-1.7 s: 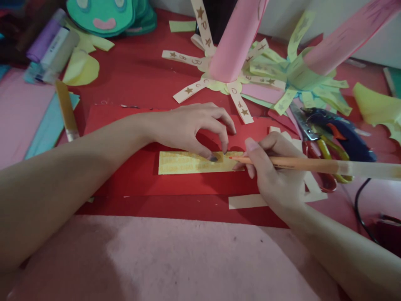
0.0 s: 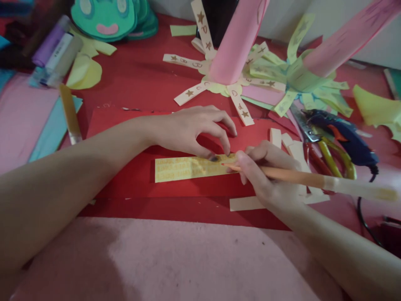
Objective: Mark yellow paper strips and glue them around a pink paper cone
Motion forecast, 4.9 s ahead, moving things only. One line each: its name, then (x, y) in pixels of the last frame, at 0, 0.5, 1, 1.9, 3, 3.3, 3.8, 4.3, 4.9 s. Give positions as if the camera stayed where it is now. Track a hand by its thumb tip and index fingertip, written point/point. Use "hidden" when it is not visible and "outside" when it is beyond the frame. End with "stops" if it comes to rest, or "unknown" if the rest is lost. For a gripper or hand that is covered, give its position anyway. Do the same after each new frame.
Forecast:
orange pen with clear cap: (312, 180) (305, 177) (306, 175) (316, 175) (315, 175) (316, 174) (315, 168) (322, 174) (312, 174)
right hand: (235, 156)/(249, 176) (236, 154)/(247, 175) (237, 153)/(247, 173) (242, 150)/(249, 174) (241, 150)/(250, 175) (242, 151)/(252, 178) (240, 150)/(251, 174) (245, 149)/(256, 174) (240, 150)/(249, 174)

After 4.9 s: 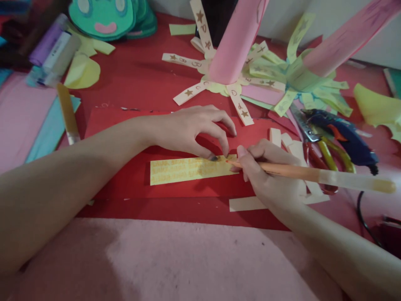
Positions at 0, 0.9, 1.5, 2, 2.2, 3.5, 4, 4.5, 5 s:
orange pen with clear cap: (312, 174) (317, 177) (318, 176) (322, 167) (325, 169) (321, 171) (322, 165) (321, 170) (317, 180)
right hand: (239, 151)/(249, 174) (242, 149)/(252, 174) (241, 149)/(253, 176) (247, 146)/(257, 172) (266, 138)/(251, 168) (243, 147)/(249, 173) (243, 145)/(251, 174) (244, 147)/(247, 173) (254, 150)/(263, 177)

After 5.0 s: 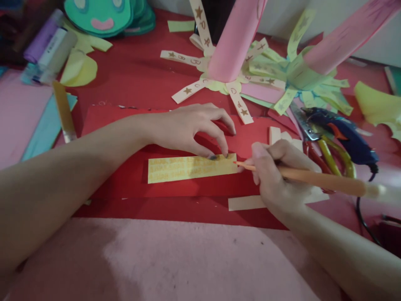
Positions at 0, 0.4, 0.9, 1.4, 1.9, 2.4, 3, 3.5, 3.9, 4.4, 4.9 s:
orange pen with clear cap: (316, 179) (322, 190) (318, 183) (307, 172) (309, 174) (307, 171) (307, 180) (310, 194) (313, 175) (312, 184) (315, 176)
right hand: (253, 149)/(262, 176) (242, 167)/(249, 189) (232, 158)/(246, 177) (229, 156)/(248, 177) (231, 157)/(248, 177) (231, 158)/(249, 178) (228, 162)/(248, 181) (231, 166)/(253, 185) (232, 156)/(246, 178) (234, 155)/(247, 180) (235, 156)/(251, 180)

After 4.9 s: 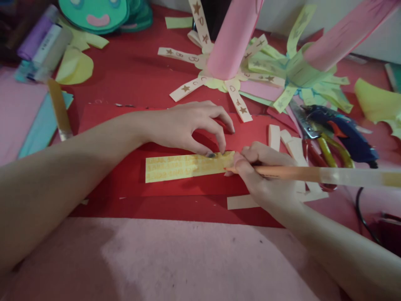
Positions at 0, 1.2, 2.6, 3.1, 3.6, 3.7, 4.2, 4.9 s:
right hand: (234, 155)/(249, 179) (238, 149)/(249, 173) (235, 151)/(243, 176) (238, 150)/(249, 176) (235, 151)/(252, 178) (235, 151)/(251, 177) (241, 148)/(250, 174) (240, 147)/(250, 174)

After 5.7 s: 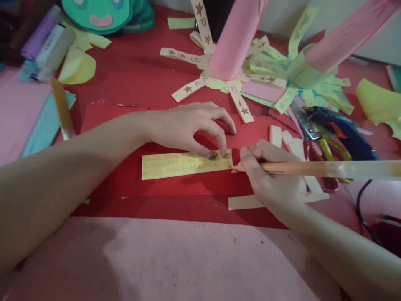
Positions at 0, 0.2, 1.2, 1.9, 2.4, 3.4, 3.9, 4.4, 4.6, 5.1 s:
orange pen with clear cap: (321, 169) (319, 170) (337, 154) (317, 173) (282, 171) (267, 166) (267, 164) (290, 155) (282, 150) (254, 165)
left hand: (215, 157)/(222, 157) (215, 156)/(223, 158) (215, 157)/(220, 157) (217, 151)/(232, 144) (207, 102)/(214, 111) (210, 117)/(202, 126) (211, 119)/(202, 128) (199, 168)/(198, 159) (200, 160)/(198, 152) (200, 157)/(203, 151)
right hand: (241, 150)/(257, 175) (239, 150)/(255, 177) (273, 130)/(276, 154) (266, 131)/(262, 138) (258, 129)/(247, 137) (238, 143)/(236, 144) (243, 139)/(242, 138) (262, 123)/(257, 127) (272, 118)/(261, 124) (223, 154)/(230, 142)

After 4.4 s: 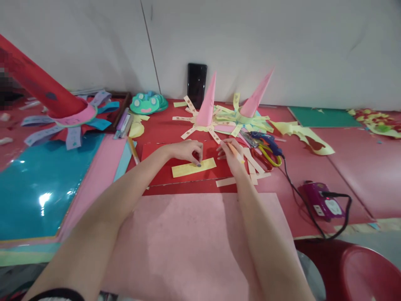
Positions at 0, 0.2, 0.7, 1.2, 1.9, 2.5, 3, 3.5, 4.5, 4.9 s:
yellow paper strip with orange writing: (194, 167) (194, 167) (194, 166) (204, 149) (212, 135) (217, 139) (215, 137) (217, 142) (205, 132) (210, 137)
orange pen with clear cap: (235, 152) (232, 151) (224, 159) (230, 155) (238, 146) hidden hidden hidden (223, 143) (223, 143)
left hand: (200, 165)/(199, 162) (200, 161)/(198, 159) (199, 160)/(200, 158) (198, 151)/(196, 150) (210, 138)/(204, 148) (201, 129)/(201, 144) (207, 141)/(202, 143) (208, 151)/(210, 148) (202, 132)/(203, 126) (210, 143)/(205, 142)
right hand: (221, 142)/(221, 144) (224, 139)/(223, 142) (209, 157)/(212, 152) (220, 142)/(224, 143) (227, 137)/(229, 137) (237, 138)/(239, 138) (238, 139)/(239, 140) (232, 138)/(233, 138) (237, 144)/(237, 135) (213, 144)/(212, 144)

